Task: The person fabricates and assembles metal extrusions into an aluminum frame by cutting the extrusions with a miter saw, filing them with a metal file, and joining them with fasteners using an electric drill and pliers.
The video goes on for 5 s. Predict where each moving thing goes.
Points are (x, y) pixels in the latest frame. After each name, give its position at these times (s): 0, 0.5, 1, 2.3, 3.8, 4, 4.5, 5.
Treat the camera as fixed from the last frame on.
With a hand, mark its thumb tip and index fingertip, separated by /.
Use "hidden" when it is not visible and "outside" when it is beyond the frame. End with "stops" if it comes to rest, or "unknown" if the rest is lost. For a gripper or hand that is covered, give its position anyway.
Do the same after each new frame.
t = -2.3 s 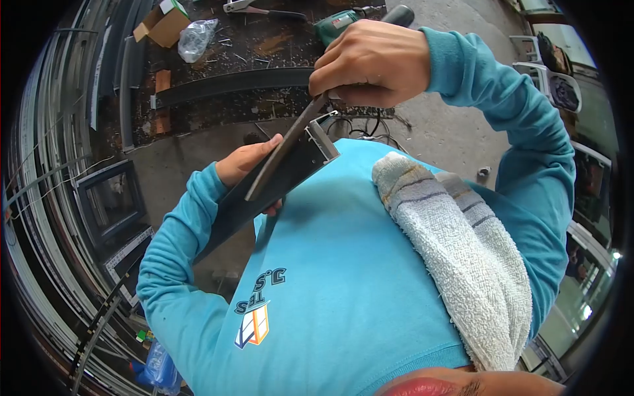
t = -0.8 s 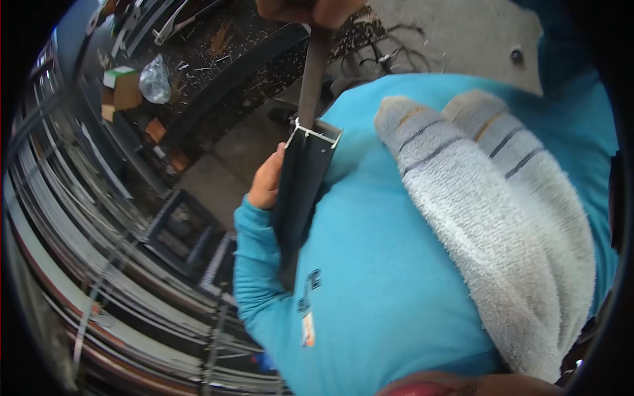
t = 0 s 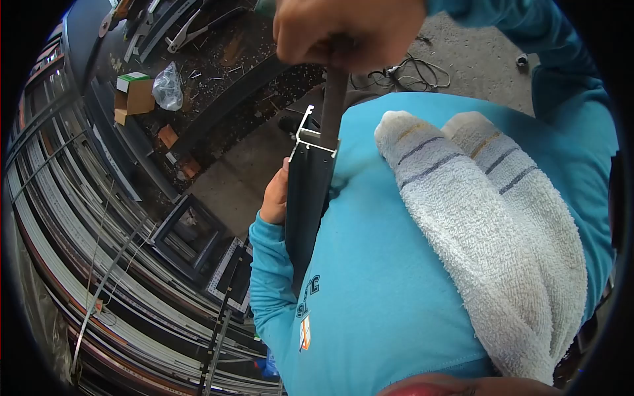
flat metal file: (335, 99) (320, 86) (320, 94) (331, 57) (347, 41) (356, 62) (340, 65) (208, 133)
dark aluminum extrusion: (306, 206) (308, 203) (307, 199) (298, 181) (294, 187) (296, 184) (282, 187) (215, 212)
left hand: (281, 160)/(317, 166) (287, 155)/(323, 162) (281, 146)/(322, 162) (275, 129)/(315, 144) (266, 140)/(308, 147) (270, 137)/(310, 148) (255, 148)/(293, 155) (188, 183)/(225, 191)
right hand: (357, 62)/(350, 50) (334, 39)/(332, 29) (335, 51)/(334, 45) (358, 10)/(361, 1) (429, 21)/(363, 17) (433, 42)/(372, 49) (434, 30)/(361, 51) (239, 80)/(205, 116)

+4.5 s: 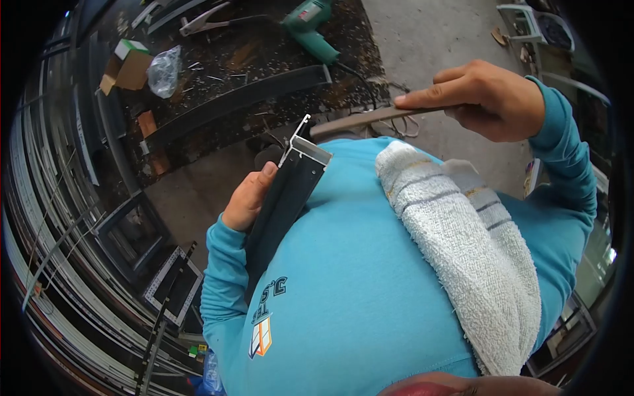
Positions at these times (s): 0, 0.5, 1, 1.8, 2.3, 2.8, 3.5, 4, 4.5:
flat metal file: (381, 115) (235, 135) (165, 131) hidden hidden hidden hidden hidden hidden
dark aluminum extrusion: (279, 208) (198, 219) (152, 232) (55, 190) (74, 183) (76, 143) (89, 159) (89, 172) (89, 186)
green electric drill: (308, 20) (308, 20) (308, 20) hidden hidden hidden hidden hidden (398, 125)
left hand: (264, 164)/(293, 179) (176, 181)/(213, 200) (128, 209)/(145, 204) (26, 243)/(22, 217) (61, 220)/(78, 200) (137, 159)/(130, 142) (153, 154)/(146, 142) unknown
right hand: (461, 112)/(405, 111) (312, 99)/(247, 117) (191, 107)/(159, 117) (84, 197)/(72, 177) (81, 150)/(47, 165) (90, 178)/(82, 154) (176, 78)/(178, 57) unknown

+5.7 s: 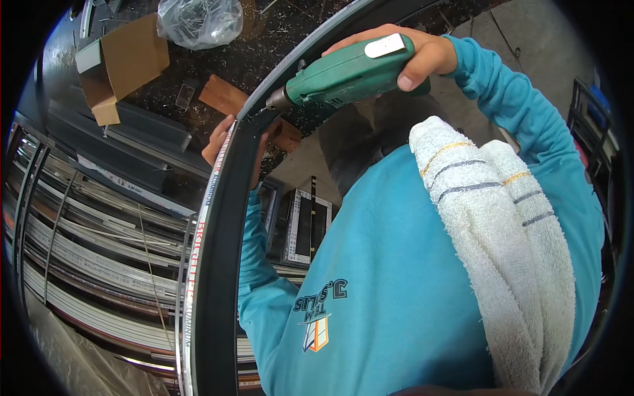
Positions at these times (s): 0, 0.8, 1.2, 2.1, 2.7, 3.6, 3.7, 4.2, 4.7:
dark aluminum extrusion: (218, 238) (220, 232) (216, 236) (222, 234) (224, 232) (221, 239) (218, 245) (206, 273) (192, 280)
green electric drill: (352, 72) (385, 90) (355, 107) (336, 92) (334, 94) (401, 60) outside hidden hidden
left hand: (270, 134)/(227, 128) (268, 135)/(234, 127) (268, 135)/(233, 124) (264, 135)/(222, 131) (253, 142)/(222, 133) (254, 138)/(223, 134) (262, 130)/(225, 130) (264, 134)/(234, 133) (268, 139)/(247, 122)
right hand: (406, 93)/(333, 61) (449, 121)/(372, 66) (411, 126)/(331, 87) (391, 103)/(311, 72) (390, 102)/(309, 74) (489, 110)/(386, 12) unknown

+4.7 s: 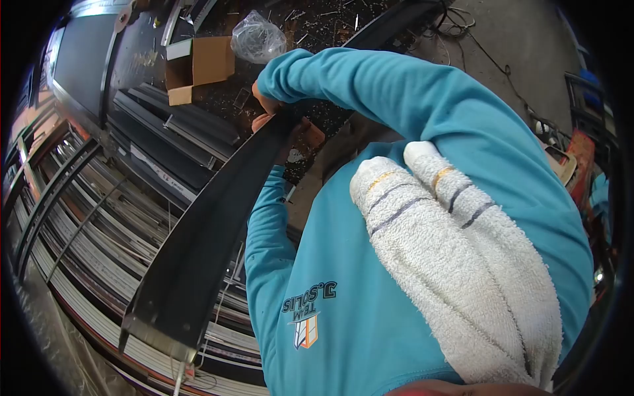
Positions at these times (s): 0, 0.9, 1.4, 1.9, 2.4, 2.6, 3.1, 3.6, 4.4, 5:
dark aluminum extrusion: (218, 213) (234, 200) (229, 188) stops
hand rivet gun: hidden outside outside outside outside outside outside outside outside (398, 27)
left hand: (301, 130)/(286, 115) (302, 128)/(281, 120) (335, 132)/(318, 134) (266, 45)/(260, 47) (265, 42)/(262, 41) (264, 48)/(261, 48) (269, 42)/(260, 44) (275, 42)/(267, 35) outside (345, 40)/(358, 31)
right hand: (278, 119)/(275, 109) (311, 126)/(284, 112) outside outside outside outside outside outside outside (426, 40)/(408, 23)

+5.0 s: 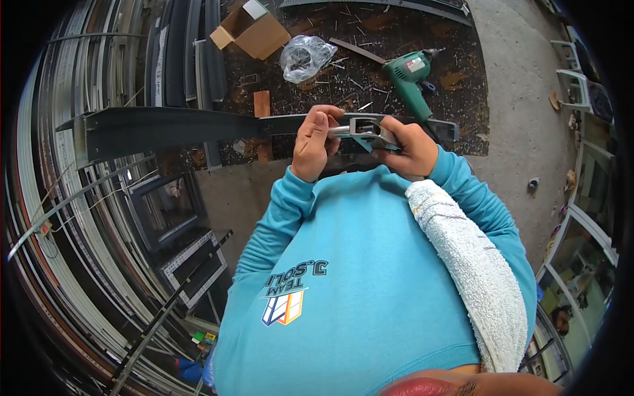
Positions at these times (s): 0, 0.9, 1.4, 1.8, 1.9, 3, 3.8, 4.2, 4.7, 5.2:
dark aluminum extrusion: (178, 129) (172, 133) (181, 124) (192, 129) (195, 129) (185, 134) (205, 134) (209, 133) (159, 147) (261, 201)
dark aluminum extrusion: (357, 129) (357, 129) (357, 129) (357, 129) (357, 129) (357, 129) (355, 129) (350, 130) (356, 132) (352, 186)
hand rivet gun: (371, 134) (300, 149) (300, 147) (300, 146) (300, 145) (289, 41) (304, 67) stops
left hand: (322, 113)/(341, 114) (260, 143)/(254, 130) (260, 141)/(259, 127) (261, 139)/(260, 124) (261, 139)/(261, 124) (263, 139)/(254, 116) (245, 128)/(232, 112) (246, 129)/(233, 114) (175, 138)/(170, 115) (288, 154)/(296, 139)
right hand: (380, 157)/(380, 137) (294, 161)/(300, 157) (293, 155)/(297, 155) (296, 155)/(298, 155) (296, 155)/(299, 154) (300, 57)/(300, 48) (273, 134)/(270, 119) (268, 132)/(264, 118) (261, 134)/(263, 108) (250, 143)/(237, 118)

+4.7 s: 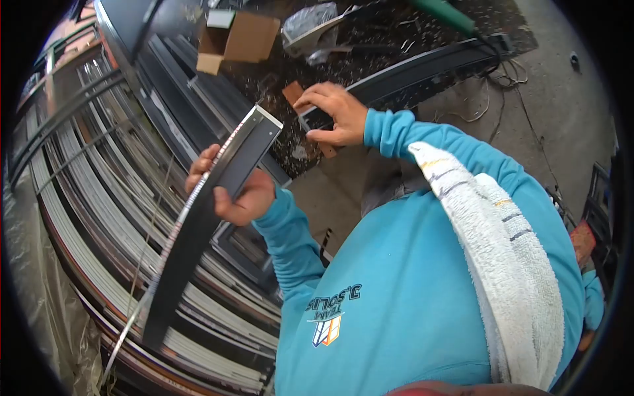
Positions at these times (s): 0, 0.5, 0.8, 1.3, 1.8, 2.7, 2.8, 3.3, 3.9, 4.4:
dark aluminum extrusion: (206, 210) (330, 174) (441, 169) (392, 156) (300, 159) (249, 169) (237, 172) (203, 175) (107, 141) hidden
dark aluminum extrusion: (411, 77) (456, 146) (456, 146) (456, 146) (391, 86) (360, 81) (354, 78) (335, 58) outside hidden
reddish wooden block: (303, 113) (303, 113) (303, 113) (303, 113) (303, 113) (253, 93) (240, 86) (191, 56) outside hidden
left hand: (216, 192)/(196, 172) (362, 141)/(361, 118) (462, 217)/(460, 194) (429, 163)/(395, 141) (322, 155)/(301, 167) (268, 166)/(262, 158) (254, 166)/(246, 159) (215, 166)/(202, 154) (88, 130)/(99, 104) unknown
right hand: (314, 130)/(298, 102) (312, 163)/(270, 137) (453, 110)/(388, 51) (410, 122)/(355, 70) (413, 84)/(390, 60) (401, 80)/(383, 50) (396, 77)/(380, 45) (393, 66)/(390, 25) (425, 35)/outside (436, 14)/outside

